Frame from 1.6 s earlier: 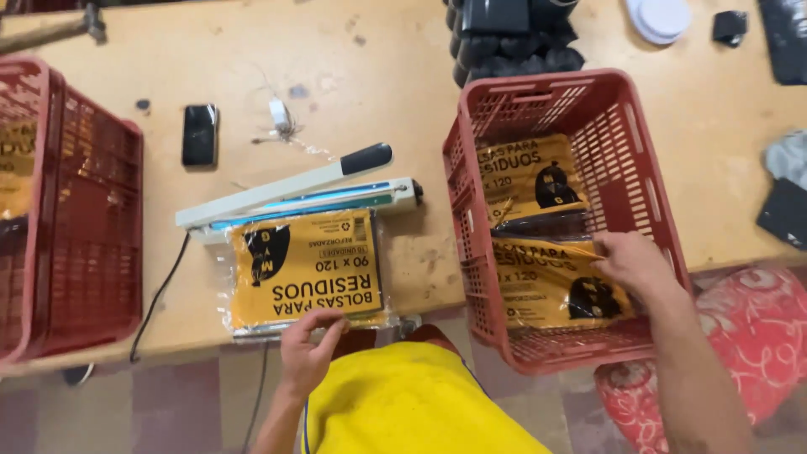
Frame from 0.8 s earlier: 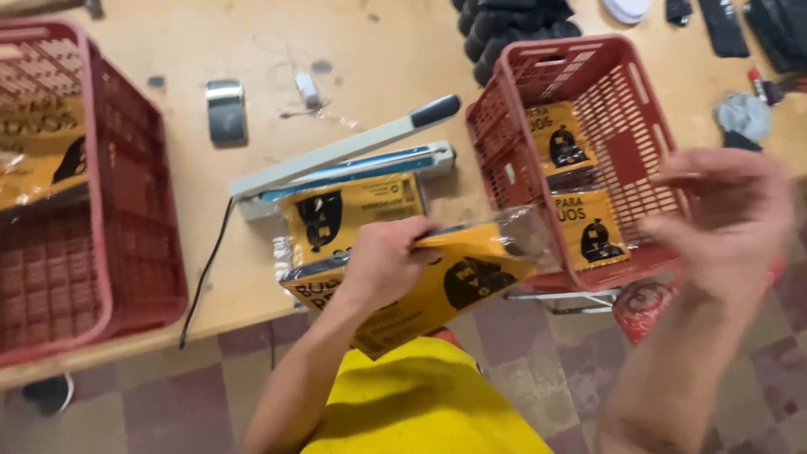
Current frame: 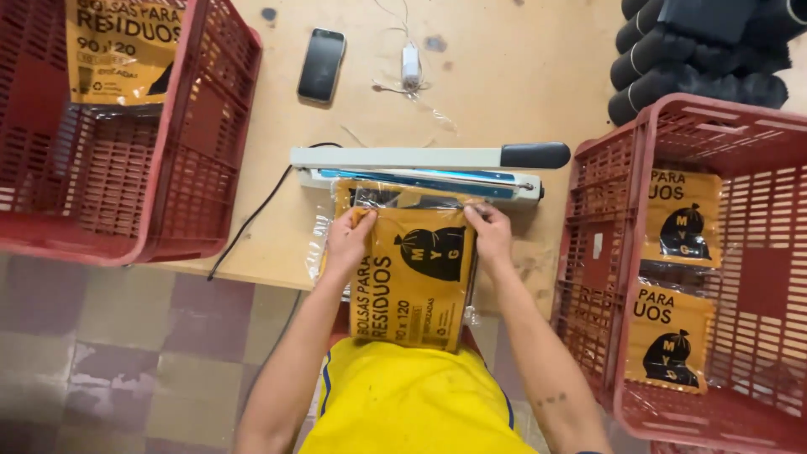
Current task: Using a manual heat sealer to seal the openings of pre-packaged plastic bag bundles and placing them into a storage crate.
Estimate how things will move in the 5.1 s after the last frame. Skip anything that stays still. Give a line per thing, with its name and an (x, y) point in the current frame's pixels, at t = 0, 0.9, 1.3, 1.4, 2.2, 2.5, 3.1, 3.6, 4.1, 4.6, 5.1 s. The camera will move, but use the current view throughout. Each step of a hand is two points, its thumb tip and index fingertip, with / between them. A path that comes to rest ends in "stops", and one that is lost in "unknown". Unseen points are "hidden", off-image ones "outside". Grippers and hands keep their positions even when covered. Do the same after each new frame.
yellow pack of trash bags: (412, 275) (412, 263) (408, 258) (408, 258) (412, 266) (406, 269) (395, 275) (389, 267) (390, 263) (401, 275) (409, 275)
left hand: (374, 220)/(379, 223) (363, 195)/(358, 197) (355, 189)/(352, 191) (355, 189)/(353, 190) (363, 217)/(366, 217) (357, 218)/(359, 218) (352, 220)/(352, 216) (337, 217)/(336, 215) (357, 223)/(360, 210) (415, 290)/(416, 257) (417, 295)/(419, 267)
right hand: (458, 213)/(463, 212) (475, 203)/(476, 205) (473, 193)/(470, 197) (472, 195)/(470, 199) (430, 232)/(429, 208) (435, 224)/(423, 214) (425, 256)/(432, 252) (448, 248)/(450, 241) (443, 253)/(449, 248) (445, 268)/(457, 268) (454, 268)/(466, 275)

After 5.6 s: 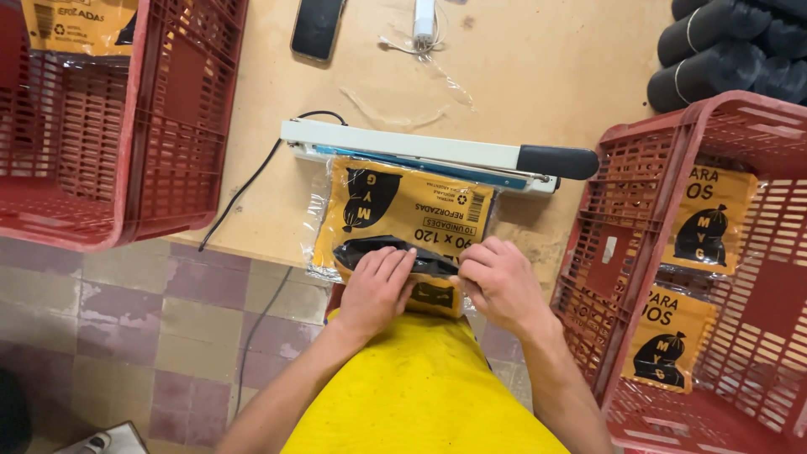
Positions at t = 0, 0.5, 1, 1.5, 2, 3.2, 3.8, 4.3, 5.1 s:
yellow pack of trash bags: (407, 277) (409, 278) (411, 279) (414, 279) (422, 283) (429, 287) (435, 287) (447, 281) (440, 265)
left hand: (415, 281)/(416, 252) (416, 284)/(418, 264) (414, 284)/(417, 245) (419, 284)/(418, 261) (418, 295)/(421, 269) (435, 272)/(442, 263) (448, 298)/(441, 288) (409, 253)/(397, 240) (397, 220)/(394, 216)
right hand: (456, 274)/(469, 283) (455, 277)/(468, 286) (457, 277)/(469, 287) (463, 278)/(472, 288) (462, 283)/(473, 293) (462, 287)/(475, 295) (462, 290)/(470, 299) (489, 266)/(497, 271) (481, 225)/(508, 211)

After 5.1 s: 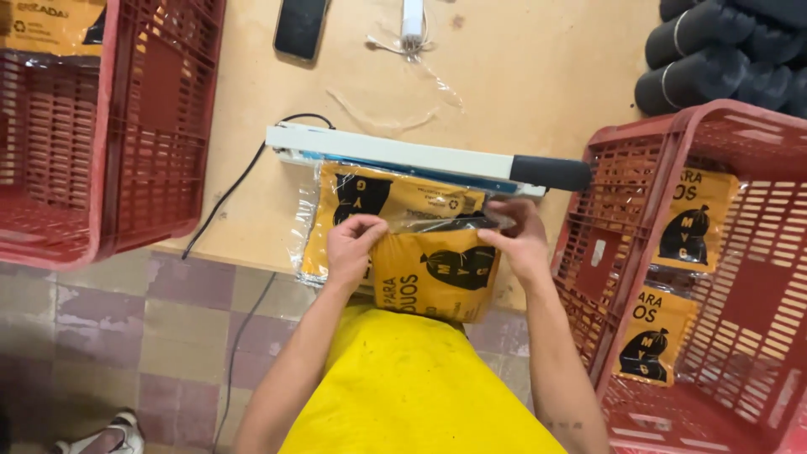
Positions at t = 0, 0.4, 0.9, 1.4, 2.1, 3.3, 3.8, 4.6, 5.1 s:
yellow pack of trash bags: (432, 269) (413, 250) (405, 244) (392, 240) (394, 242) (379, 246) (393, 242) (401, 255) (382, 305)
left hand: (388, 224)/(385, 220) (368, 190)/(361, 180) (355, 183)/(357, 184) (343, 169)/(342, 171) (337, 167)/(340, 167) (334, 170)/(338, 183) (343, 180)/(347, 186) (365, 210)/(361, 211) (347, 296)/(334, 292)
right hand: (474, 228)/(500, 213) (472, 198)/(477, 191) (478, 186)/(481, 189) (471, 180)/(473, 182) (547, 125)/(565, 120) (517, 131)/(534, 133) (510, 134)/(527, 128) (581, 193)/(594, 189) (401, 315)/(390, 262)

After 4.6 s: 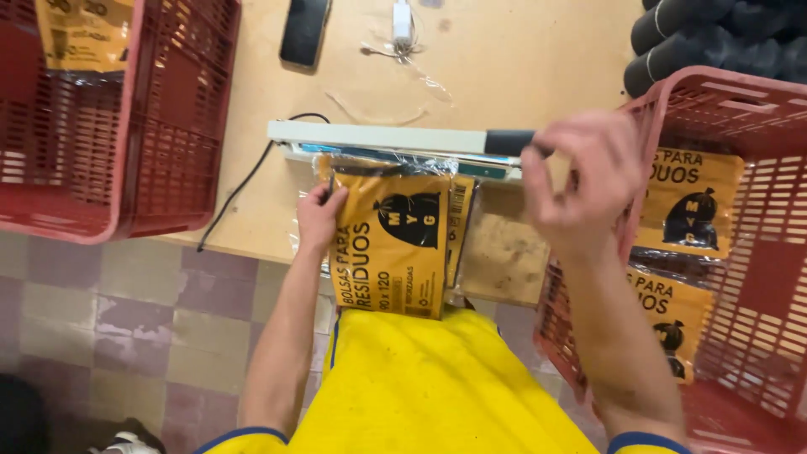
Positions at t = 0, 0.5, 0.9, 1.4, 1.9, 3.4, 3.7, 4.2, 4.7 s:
yellow pack of trash bags: (391, 240) (347, 272) (252, 285) outside (91, 10) hidden hidden outside outside
yellow pack of trash bags: (687, 202) (687, 202) hidden hidden hidden (661, 190) (789, 227) (513, 385) (298, 370)
left hand: (353, 194)/(350, 196) (329, 266)/(317, 261) (169, 238)/(168, 222) (42, 217)/(35, 212) (107, 68)/(94, 83) (325, 299)/(326, 292) (372, 293)/(377, 281) outside/(404, 399) (260, 356)/(271, 325)
right hand: (523, 141)/(535, 135) (374, 278)/(365, 230) (312, 274)/(311, 252) outside (312, 170)/(325, 163) (653, 213)/(654, 232) (759, 227)/(776, 219) (562, 338)/(586, 324) (390, 341)/(411, 318)

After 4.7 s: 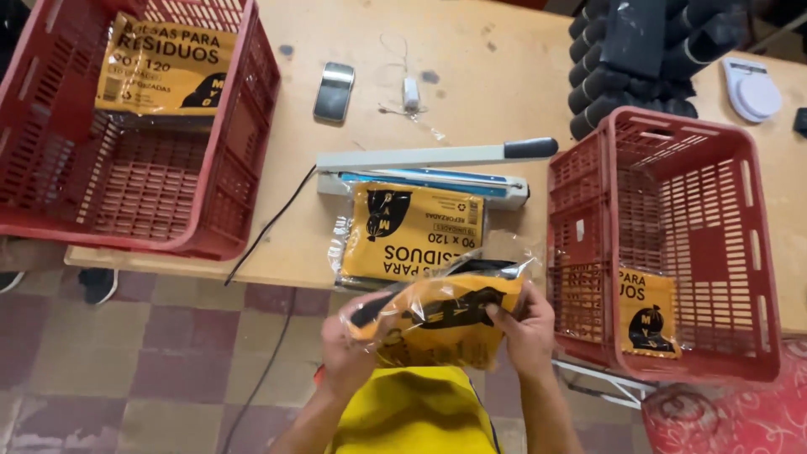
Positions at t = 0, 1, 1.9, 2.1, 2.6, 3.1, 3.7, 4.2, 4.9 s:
yellow pack of trash bags: (439, 315) (431, 227) (419, 229) (419, 230) (417, 242) (429, 250) (407, 251) (408, 244) (421, 242)
left hand: (391, 319)/(391, 296) (378, 184)/(375, 181) (382, 207)/(373, 200) (390, 213)/(380, 206) (396, 232)/(387, 227) (393, 240)/(386, 236) (365, 208)/(358, 204) (378, 193)/(365, 190) (379, 184)/(375, 186)
right hand: (489, 304)/(498, 288) (495, 193)/(496, 187) (474, 205)/(476, 182) (445, 219)/(435, 199) (426, 243)/(414, 217) (498, 242)/(498, 241) (448, 228)/(447, 215) (455, 199)/(462, 201) (475, 198)/(475, 200)

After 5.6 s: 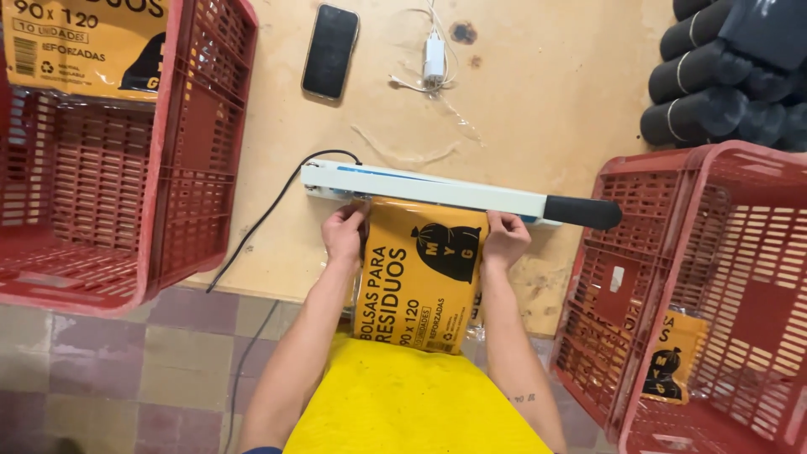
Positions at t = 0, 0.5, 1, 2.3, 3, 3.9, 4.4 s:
yellow pack of trash bags: (419, 275) (416, 272) (419, 273) (421, 276) (419, 295) (288, 367) (132, 406)
left hand: (371, 205)/(367, 204) (372, 205)/(367, 202) (372, 209)/(366, 208) (386, 224)/(377, 221) (407, 250)/(393, 234) (252, 371)/(246, 357) outside
right hand: (491, 211)/(493, 217) (572, 202)/(572, 216) (568, 176)/(576, 176) (563, 174)/(563, 175) (566, 165)/(579, 161) (343, 345)/(338, 345) (259, 387)/(248, 365)

